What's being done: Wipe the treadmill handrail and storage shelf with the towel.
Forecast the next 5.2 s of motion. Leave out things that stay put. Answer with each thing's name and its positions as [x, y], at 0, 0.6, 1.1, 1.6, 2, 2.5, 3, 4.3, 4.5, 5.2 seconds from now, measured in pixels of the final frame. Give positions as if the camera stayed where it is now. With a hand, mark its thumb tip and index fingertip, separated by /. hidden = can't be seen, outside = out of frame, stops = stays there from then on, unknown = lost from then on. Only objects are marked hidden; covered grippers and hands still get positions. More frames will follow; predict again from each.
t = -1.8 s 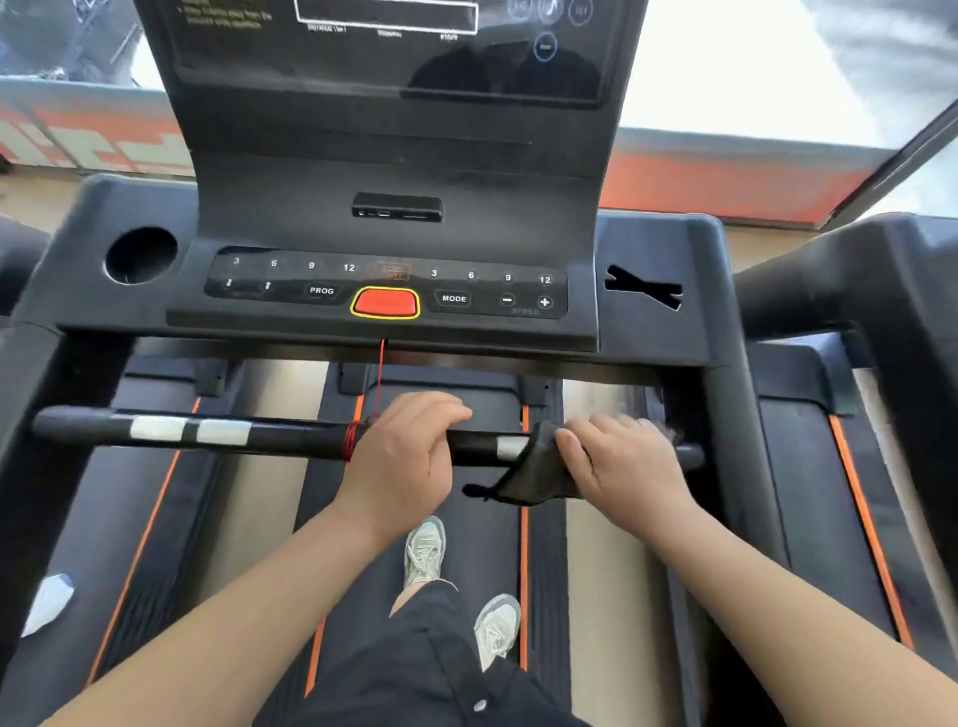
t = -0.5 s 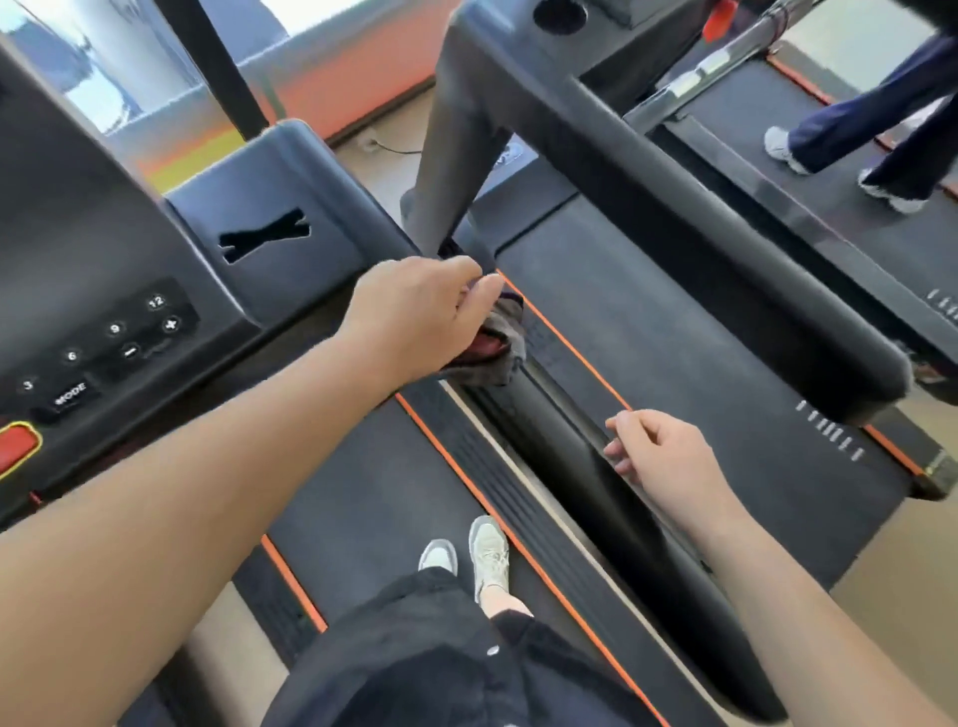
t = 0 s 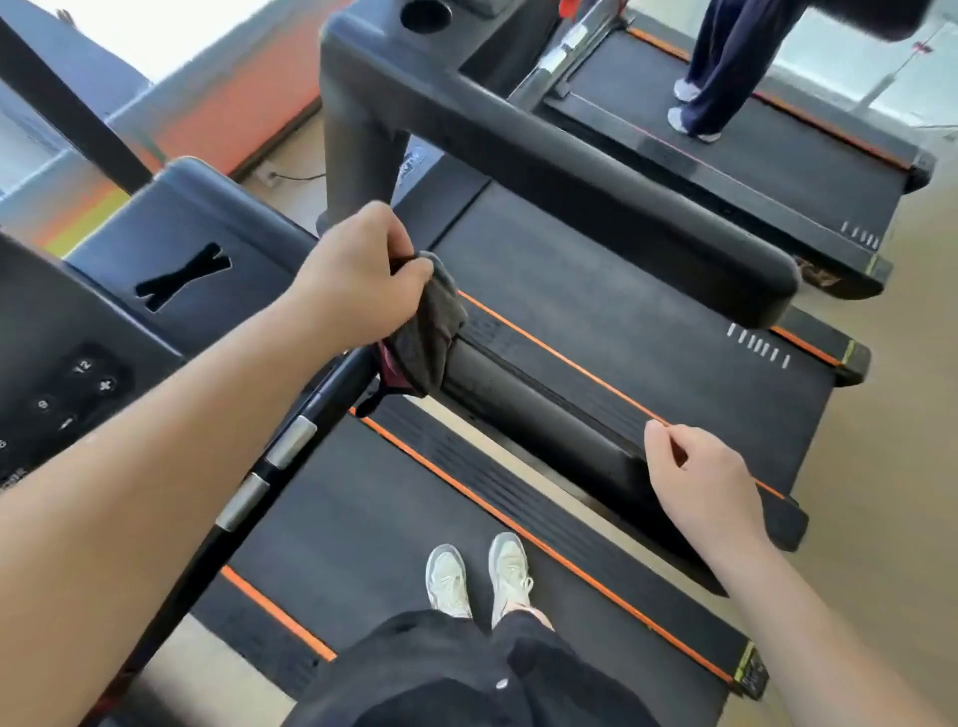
red and gray towel: [419, 333] [438, 363] [437, 362] [447, 360] [473, 383] [501, 406] [507, 410] [543, 420] [684, 528] [626, 488]
left hand: [425, 256]/[404, 257] [540, 380]/[517, 385] [532, 382]/[516, 381] [513, 383]/[514, 364] [545, 417]/[542, 384] [578, 436]/[563, 405] [572, 445]/[572, 403] [618, 427]/[596, 431] [779, 566]/[750, 529] [667, 496]/[652, 448]
right hand: [660, 426]/[669, 478] [700, 441]/[697, 498] [692, 442]/[692, 493] [680, 445]/[685, 494] [680, 445]/[687, 495] [680, 446]/[683, 492] [678, 447]/[682, 494] [738, 461]/[722, 496] [758, 480]/[741, 513] [787, 499]/[771, 514]

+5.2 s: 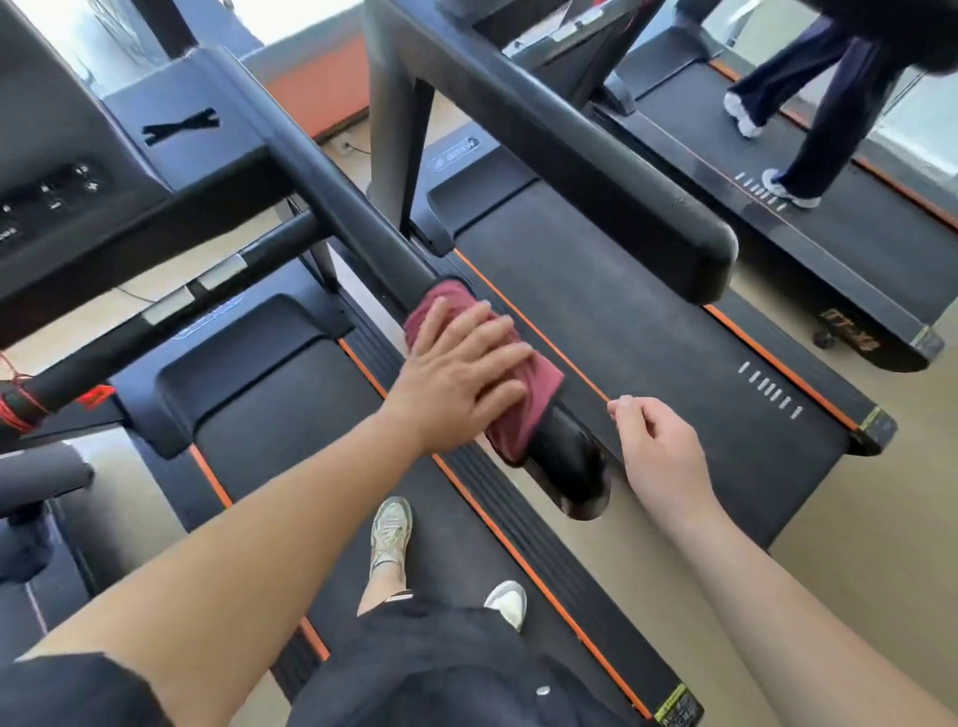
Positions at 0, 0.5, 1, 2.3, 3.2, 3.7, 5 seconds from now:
red and gray towel: [486, 372] [519, 407] [502, 403] [327, 217] [535, 444] [383, 271] [199, 80]
left hand: [518, 382]/[523, 346] [542, 413]/[552, 376] [433, 408]/[452, 375] [317, 324]/[331, 316] [447, 434]/[459, 422] [314, 285]/[327, 276] [186, 212]/[205, 214]
right hand: [623, 405]/[616, 428] [621, 399]/[592, 401] [504, 420]/[531, 377] [319, 230]/[341, 165] [516, 468]/[542, 385] [369, 281]/[398, 219] [161, 65]/[172, 45]

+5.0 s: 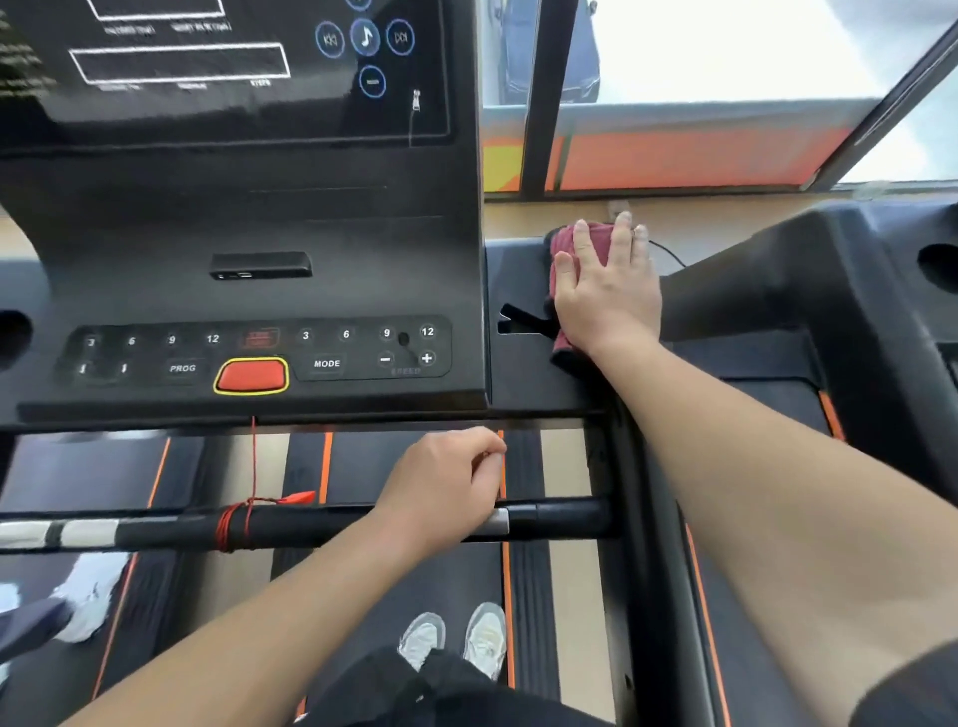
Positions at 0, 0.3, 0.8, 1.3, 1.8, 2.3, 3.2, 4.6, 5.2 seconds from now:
red and gray towel: [587, 277] [585, 360] [644, 584] outside outside outside outside outside outside
left hand: [492, 454]/[505, 458] [498, 492]/[514, 491] [566, 648]/[581, 653] outside outside outside outside outside outside
right hand: [566, 257]/[585, 225] [519, 357]/[533, 305] [613, 624]/[679, 551] outside outside outside outside outside outside

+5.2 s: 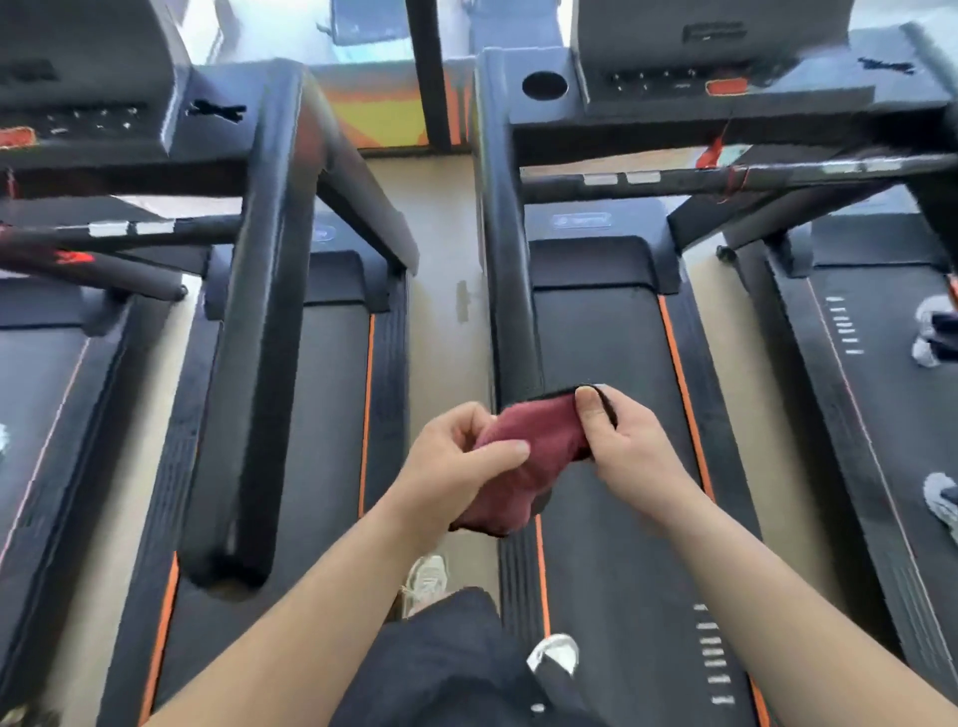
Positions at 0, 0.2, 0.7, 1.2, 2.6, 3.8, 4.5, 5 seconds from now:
red and gray towel: [527, 457] [521, 467] [496, 428] [541, 420] [521, 377] [530, 398] [530, 413] [529, 413]
left hand: [529, 454]/[488, 455] [499, 444]/[463, 463] [546, 429]/[524, 460] [562, 428]/[505, 392] [522, 359]/[479, 370] [559, 403]/[497, 372] [559, 426]/[495, 388] [559, 428]/[500, 400]
right hand: [577, 390]/[570, 425] [537, 393]/[557, 423] [527, 319]/[505, 312] [551, 323]/[506, 326] [553, 333]/[503, 316] [565, 313]/[510, 311] stops

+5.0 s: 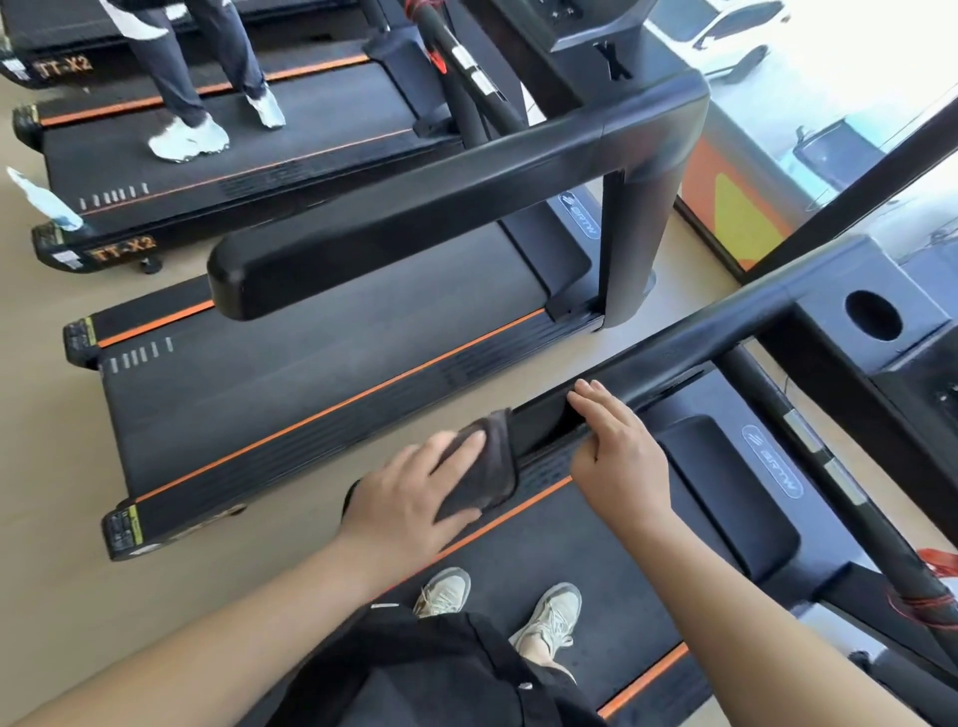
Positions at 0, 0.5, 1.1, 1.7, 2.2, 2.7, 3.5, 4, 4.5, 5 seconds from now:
red and gray towel: [473, 468] [543, 422] [533, 415] [515, 431] [539, 415] [548, 425] [702, 353] [750, 322] [788, 294] [817, 290]
left hand: [475, 509]/[471, 431] [566, 421]/[532, 395] [539, 392]/[526, 377] [521, 457]/[512, 405] [555, 422]/[541, 374] [539, 471]/[591, 417] [692, 385]/[704, 325] [749, 332]/[746, 289] [797, 306]/[789, 273] [822, 292]/[829, 262]
right hand: [601, 452]/[572, 400] [595, 442]/[568, 402] [581, 416]/[566, 399] [597, 435]/[569, 399] [592, 426]/[568, 400] [682, 453]/[657, 430] [850, 412]/[844, 388] [847, 389]/[881, 359] [897, 366]/[896, 358] [895, 348]/[898, 353]

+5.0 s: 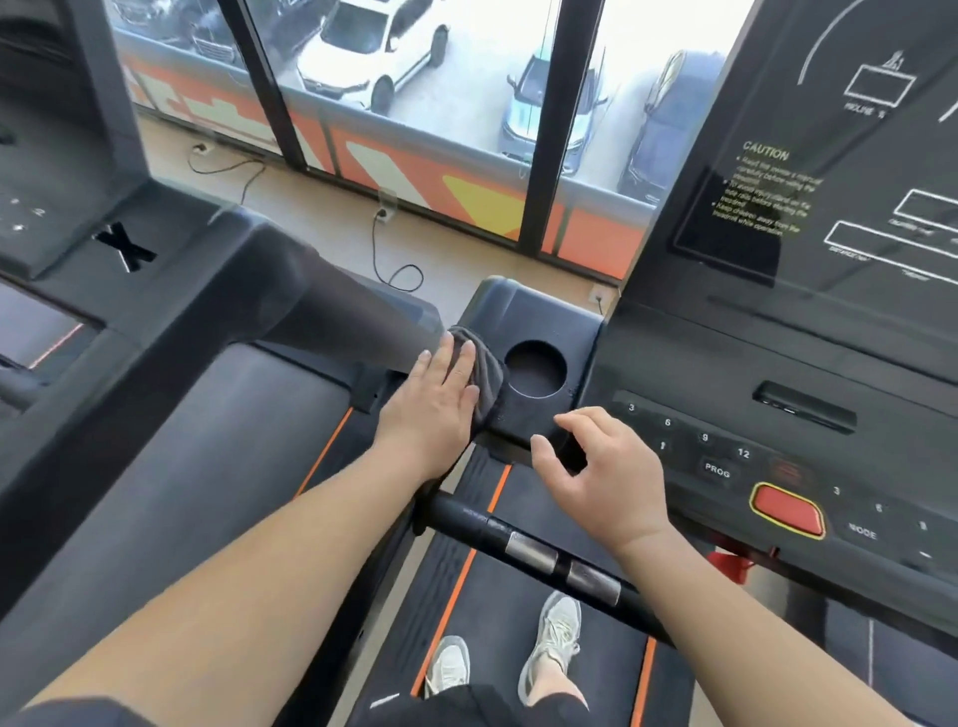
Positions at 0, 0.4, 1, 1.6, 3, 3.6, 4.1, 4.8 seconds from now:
red and gray towel: [467, 382] [464, 394] [476, 362] [453, 376] [398, 466] [368, 510] [530, 441] [447, 469]
left hand: [469, 388]/[463, 344] [464, 401]/[458, 360] [481, 361]/[472, 323] [454, 350]/[443, 365] [389, 461]/[390, 441] [412, 523]/[432, 473] [352, 458]/[388, 448] [349, 475]/[363, 503]
right hand: [540, 440]/[557, 423] [561, 453]/[573, 444] [557, 451]/[570, 435] [561, 438]/[564, 435] [497, 502]/[487, 483] [423, 460]/[377, 482] [553, 404]/[523, 430] [443, 408]/[442, 426]

